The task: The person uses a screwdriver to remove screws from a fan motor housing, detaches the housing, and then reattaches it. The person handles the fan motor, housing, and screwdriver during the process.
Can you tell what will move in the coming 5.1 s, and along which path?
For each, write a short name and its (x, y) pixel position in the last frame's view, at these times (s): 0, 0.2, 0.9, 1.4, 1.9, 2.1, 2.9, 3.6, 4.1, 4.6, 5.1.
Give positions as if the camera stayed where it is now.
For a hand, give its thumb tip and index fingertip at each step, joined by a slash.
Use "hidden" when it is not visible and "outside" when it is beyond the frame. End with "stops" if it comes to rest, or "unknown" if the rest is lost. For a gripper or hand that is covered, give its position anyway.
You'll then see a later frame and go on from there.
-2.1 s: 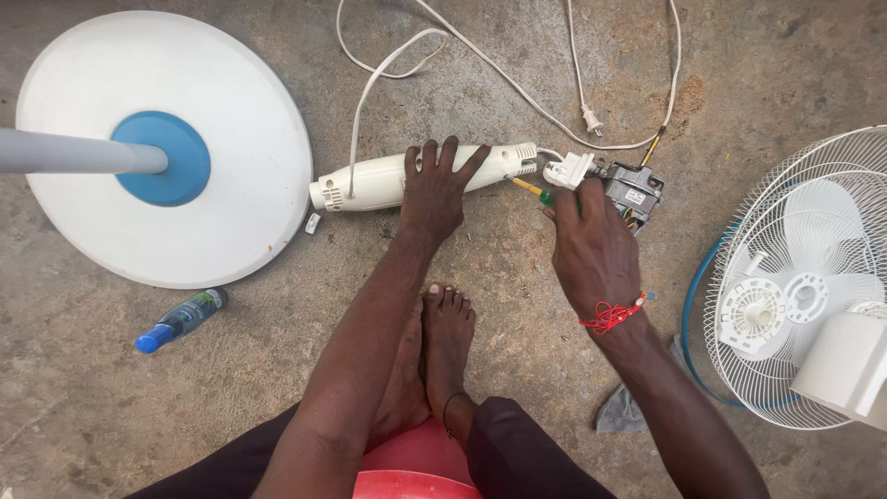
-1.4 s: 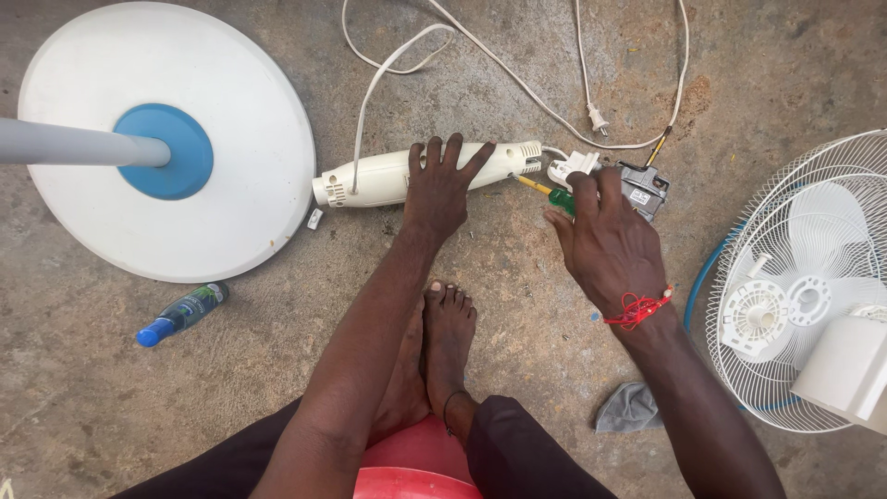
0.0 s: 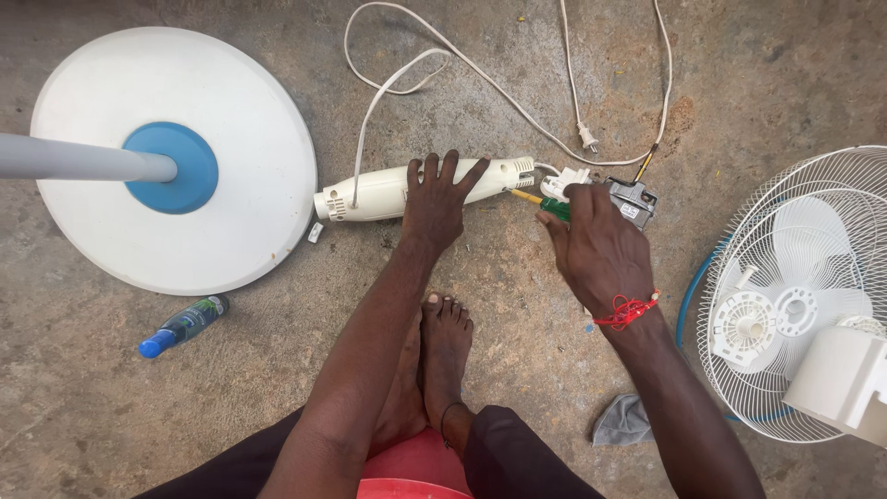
long screwdriver with yellow shaft and green handle: (536, 200) (533, 198) (533, 202) (535, 199) (532, 199) (534, 200) (535, 199) (523, 207) (532, 198) (517, 197) (526, 204)
right hand: (544, 217)/(573, 207) (540, 209)/(562, 205) (551, 221)/(572, 228) (544, 217)/(567, 201) (540, 226)/(565, 206) (549, 211)/(568, 207) (562, 217)/(564, 205) (519, 249)/(544, 230) (552, 212)/(562, 213) (536, 214)/(541, 211) (544, 208)/(547, 193)

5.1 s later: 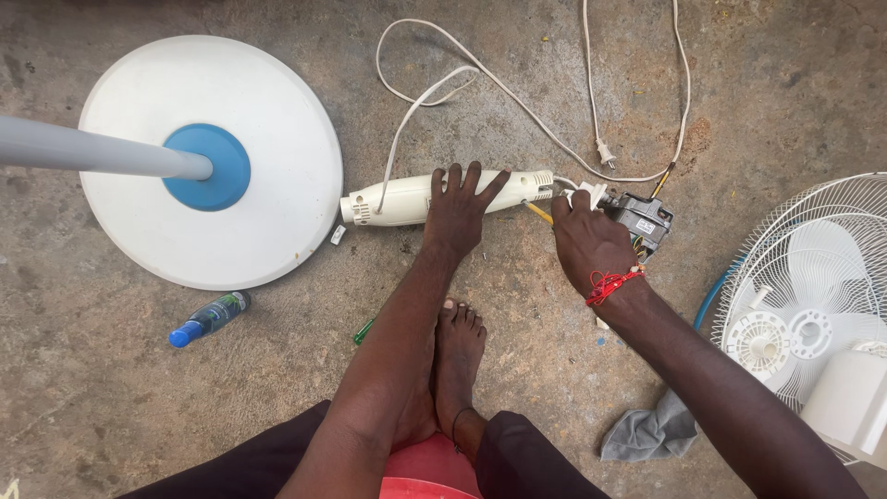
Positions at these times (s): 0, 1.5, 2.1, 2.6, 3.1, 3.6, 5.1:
long screwdriver with yellow shaft and green handle: (549, 219) (546, 219) (548, 217) (598, 207) (455, 255) (401, 251) (426, 267)
left hand: (472, 210)/(506, 168) (472, 211)/(506, 168) (473, 209)/(508, 167) (477, 220)/(505, 169) (467, 262)/(486, 264) (417, 269)/(419, 267) (425, 281)/(420, 279)
right hand: (566, 224)/(569, 209) (543, 234)/(564, 237) (549, 238)/(566, 223) (605, 231)/(624, 222) (471, 305)/(473, 277) (467, 261)/(476, 239) (476, 240)/(480, 234)

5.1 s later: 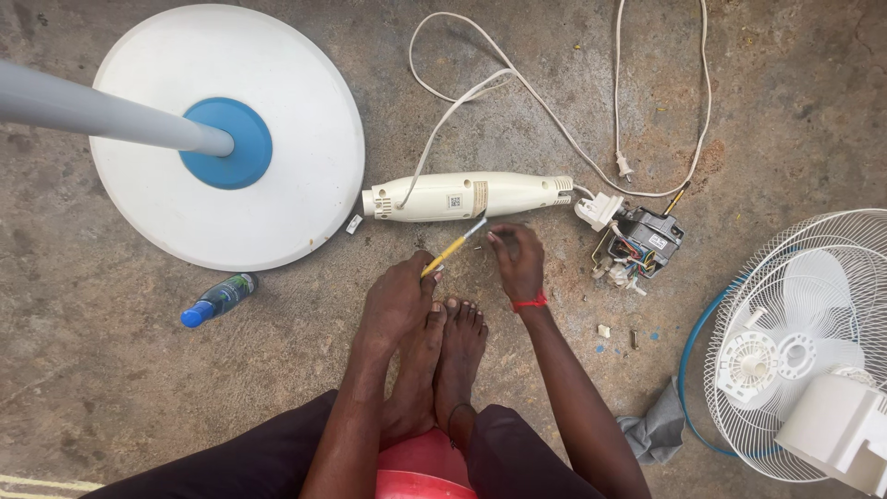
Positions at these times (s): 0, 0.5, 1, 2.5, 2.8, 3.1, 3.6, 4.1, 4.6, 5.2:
long screwdriver with yellow shaft and green handle: (439, 259) (453, 268) (454, 268) (378, 250) (325, 230) (312, 224) (329, 234) (349, 226) (362, 206) (379, 176)
left hand: (438, 272)/(432, 270) (438, 277)/(434, 273) (440, 278)/(435, 277) (365, 267)/(363, 262) (310, 249)/(304, 243) (295, 239)/(295, 234) (310, 247)/(314, 252) (332, 238)/(334, 248) (373, 194)/(364, 196) (398, 182)/(383, 155)
right hand: (487, 236)/(492, 230) (504, 251)/(506, 240) (505, 251)/(506, 241) (441, 235)/(441, 185) (426, 222)/(415, 171) (425, 224)/(416, 172) (423, 224)/(418, 171) (424, 223)/(419, 171) (421, 217)/(423, 163) (424, 204)/(437, 149)

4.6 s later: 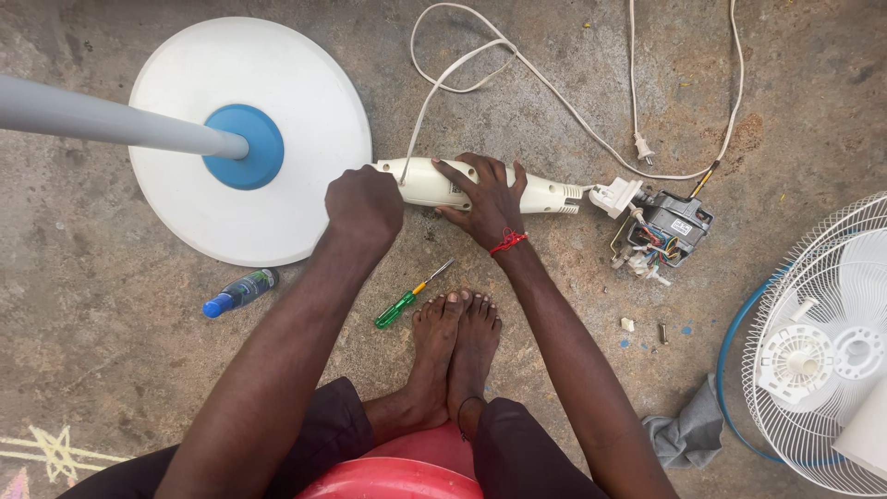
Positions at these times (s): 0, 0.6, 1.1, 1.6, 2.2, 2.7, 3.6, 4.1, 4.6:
long screwdriver with yellow shaft and green handle: (367, 209) (378, 179) (369, 176) (371, 174) (373, 175) (376, 167) stops
left hand: (384, 198)/(377, 201) (396, 183)/(381, 158) (378, 199)/(340, 177) (361, 183)/(367, 154) (373, 200)/(347, 204) (357, 182)/(361, 154) (369, 173)/(377, 158) (383, 182)/(381, 135) (381, 179)/(349, 158)
right hand: (437, 217)/(435, 165) (440, 205)/(449, 150) stops

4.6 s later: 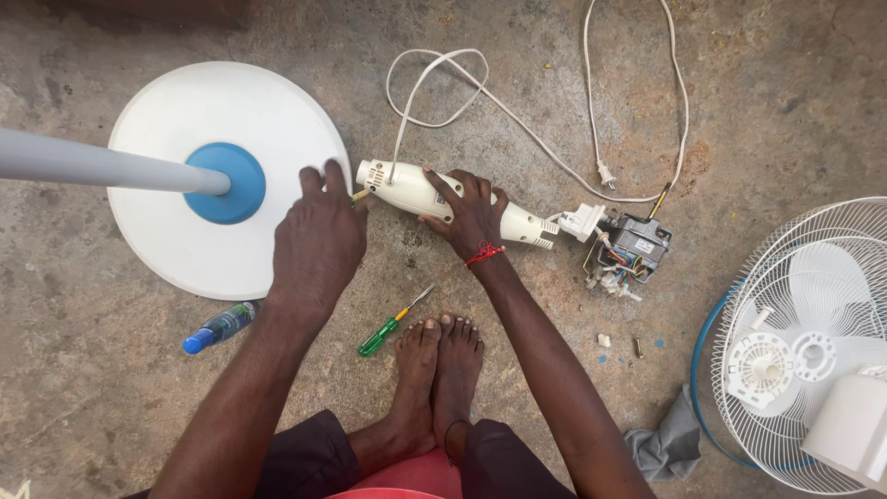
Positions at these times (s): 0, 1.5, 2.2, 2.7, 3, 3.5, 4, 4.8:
left hand: (359, 207)/(328, 188) (346, 218)/(331, 235) (360, 218)/(336, 201) (352, 239)/(339, 230) (336, 223)/(334, 224) (347, 238)/(343, 230) (356, 220)/(368, 207) (355, 228)/(355, 217)

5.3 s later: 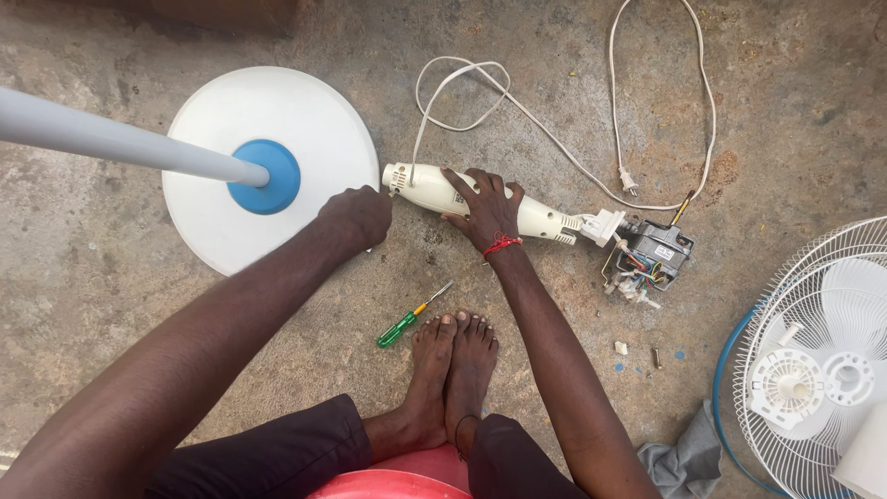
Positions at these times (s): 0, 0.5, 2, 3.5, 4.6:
long screwdriver with yellow shaft and green handle: (389, 195) (382, 264) (472, 273) (360, 245) (367, 223)
left hand: (376, 220)/(371, 217) (375, 287)/(375, 261) (451, 289)/(459, 278) (339, 262)/(347, 248) (376, 236)/(365, 230)
right hand: (442, 225)/(445, 171) (452, 234)/(457, 208) (538, 251)/(528, 247) (456, 245)/(467, 208) (443, 237)/(433, 189)

